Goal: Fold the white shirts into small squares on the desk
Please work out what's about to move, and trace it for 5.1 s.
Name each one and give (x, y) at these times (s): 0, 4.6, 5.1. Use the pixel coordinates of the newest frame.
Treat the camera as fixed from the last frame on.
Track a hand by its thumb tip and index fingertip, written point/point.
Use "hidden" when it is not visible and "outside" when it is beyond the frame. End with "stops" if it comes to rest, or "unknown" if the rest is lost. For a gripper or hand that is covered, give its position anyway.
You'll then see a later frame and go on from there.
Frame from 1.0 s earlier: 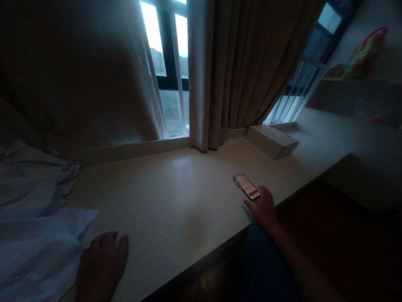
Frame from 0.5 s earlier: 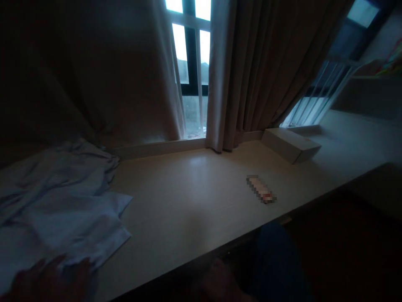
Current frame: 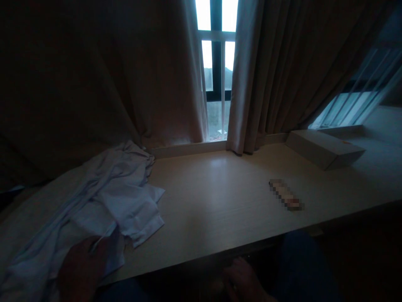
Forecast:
white collared shirt: (107, 222) (251, 252) (217, 227)
left hand: (108, 239)/(102, 241) (203, 219)/(210, 213) (126, 173)/(123, 176)
right hand: (230, 280)/(226, 282) (286, 234)/(285, 237) (305, 171)/(303, 178)

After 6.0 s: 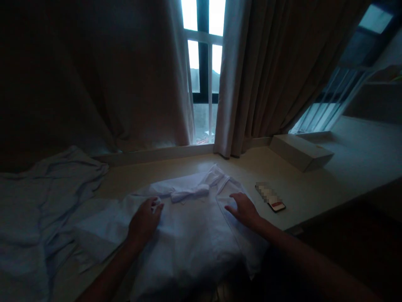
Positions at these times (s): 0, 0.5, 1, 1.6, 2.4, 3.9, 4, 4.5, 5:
white collared shirt: (192, 231) (194, 233) (200, 234) (191, 239) (199, 225) (202, 232) (202, 232) (200, 230) (202, 227)
left hand: (161, 204)/(156, 199) (172, 237)/(165, 227) (170, 245)/(166, 231) (169, 233)/(164, 225) (187, 206)/(183, 196) (189, 241)/(189, 224) (190, 240)/(189, 223) (190, 233)/(188, 218) (187, 220)/(184, 220)
right hand: (228, 206)/(229, 196) (245, 217)/(246, 220) (281, 156)/(277, 152) (206, 207)/(204, 192) (210, 199)/(209, 186) (216, 185)/(220, 192) (210, 184)/(216, 193) (214, 174)/(213, 165) (218, 196)/(219, 189)

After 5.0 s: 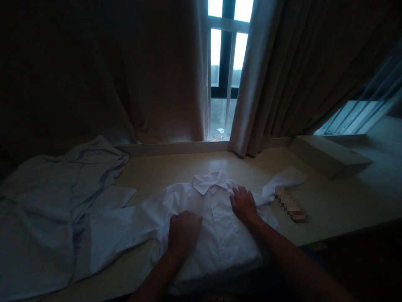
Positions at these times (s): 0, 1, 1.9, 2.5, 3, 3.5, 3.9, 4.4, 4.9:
left hand: (200, 218)/(197, 217) (195, 190)/(194, 189) (193, 188)/(192, 187) (196, 186)/(196, 190) (193, 187)/(194, 186) (196, 186)/(194, 186) (195, 187)/(196, 189) stops
right hand: (232, 197)/(233, 189) (233, 203)/(233, 202) (223, 179)/(222, 179) (221, 181)/(218, 178) (214, 179)/(212, 182) (218, 181)/(221, 174) (221, 184)/(220, 176) (224, 185)/(219, 178) (223, 181)/(219, 179)

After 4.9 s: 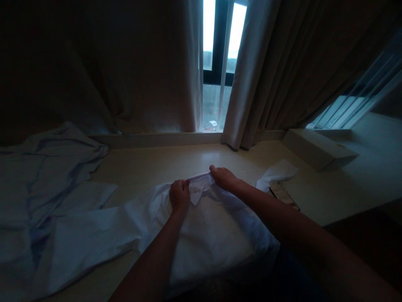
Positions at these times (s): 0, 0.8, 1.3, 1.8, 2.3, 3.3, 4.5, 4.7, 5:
white collared shirt: (209, 230) (205, 226) (202, 225) (203, 225) (203, 226) (212, 223) (215, 217) (218, 215) (212, 221)
left hand: (188, 181)/(187, 184) (173, 193)/(171, 189) (153, 181)/(151, 183) (168, 184)/(168, 178) (192, 174)/(191, 172) (205, 193)/(200, 180) (210, 164)/(212, 167) (214, 161)/(216, 162) (220, 186)/(220, 179)
right hand: (216, 176)/(212, 173) (234, 187)/(236, 186) (240, 171)/(242, 171) (227, 173)/(228, 172) (206, 172)/(210, 171) (226, 194)/(226, 183) (266, 182)/(266, 182) (268, 183)/(270, 184) (242, 190)/(239, 187)

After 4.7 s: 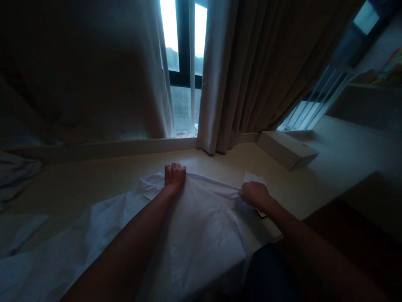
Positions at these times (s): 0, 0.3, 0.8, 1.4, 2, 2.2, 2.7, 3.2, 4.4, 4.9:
white collared shirt: (190, 233) (181, 244) (153, 251) (168, 239) (173, 237) (170, 236) (170, 242) (176, 241) (167, 238) (167, 238)
left hand: (184, 171)/(187, 172) (190, 200)/(191, 191) (134, 229)/(133, 211) (144, 218)/(139, 204) (140, 211)/(131, 197) (140, 209)/(131, 196) (171, 227)/(164, 210) (170, 240)/(166, 218) (147, 213)/(144, 201) (127, 210)/(119, 198)
right hand: (242, 190)/(245, 190) (213, 202)/(211, 198) (156, 213)/(159, 198) (205, 195)/(203, 185) (237, 173)/(237, 176) (235, 170)/(237, 171) (223, 229)/(226, 231) (235, 222)/(234, 224) (199, 191)/(199, 182) (210, 203)/(214, 188)

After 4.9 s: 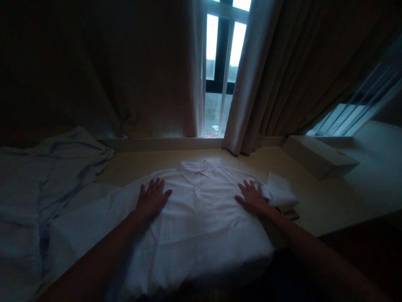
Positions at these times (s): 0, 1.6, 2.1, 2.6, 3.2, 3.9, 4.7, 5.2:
white collared shirt: (198, 220) (195, 223) (196, 228) (199, 230) (200, 241) (204, 255) (199, 219) (198, 220)
left hand: (170, 191)/(164, 181) (96, 215)/(81, 223) (164, 189)/(166, 183) (142, 225)/(135, 225) (201, 211)/(200, 211) (195, 237)/(192, 222) (152, 206)/(144, 199) (155, 206)/(146, 195)
right hand: (236, 196)/(239, 184) (197, 220)/(198, 204) (198, 219)/(198, 203) (198, 219)/(198, 204) (199, 210)/(208, 197) (165, 145)/(168, 160) (224, 186)/(222, 182) (224, 177)/(223, 174)

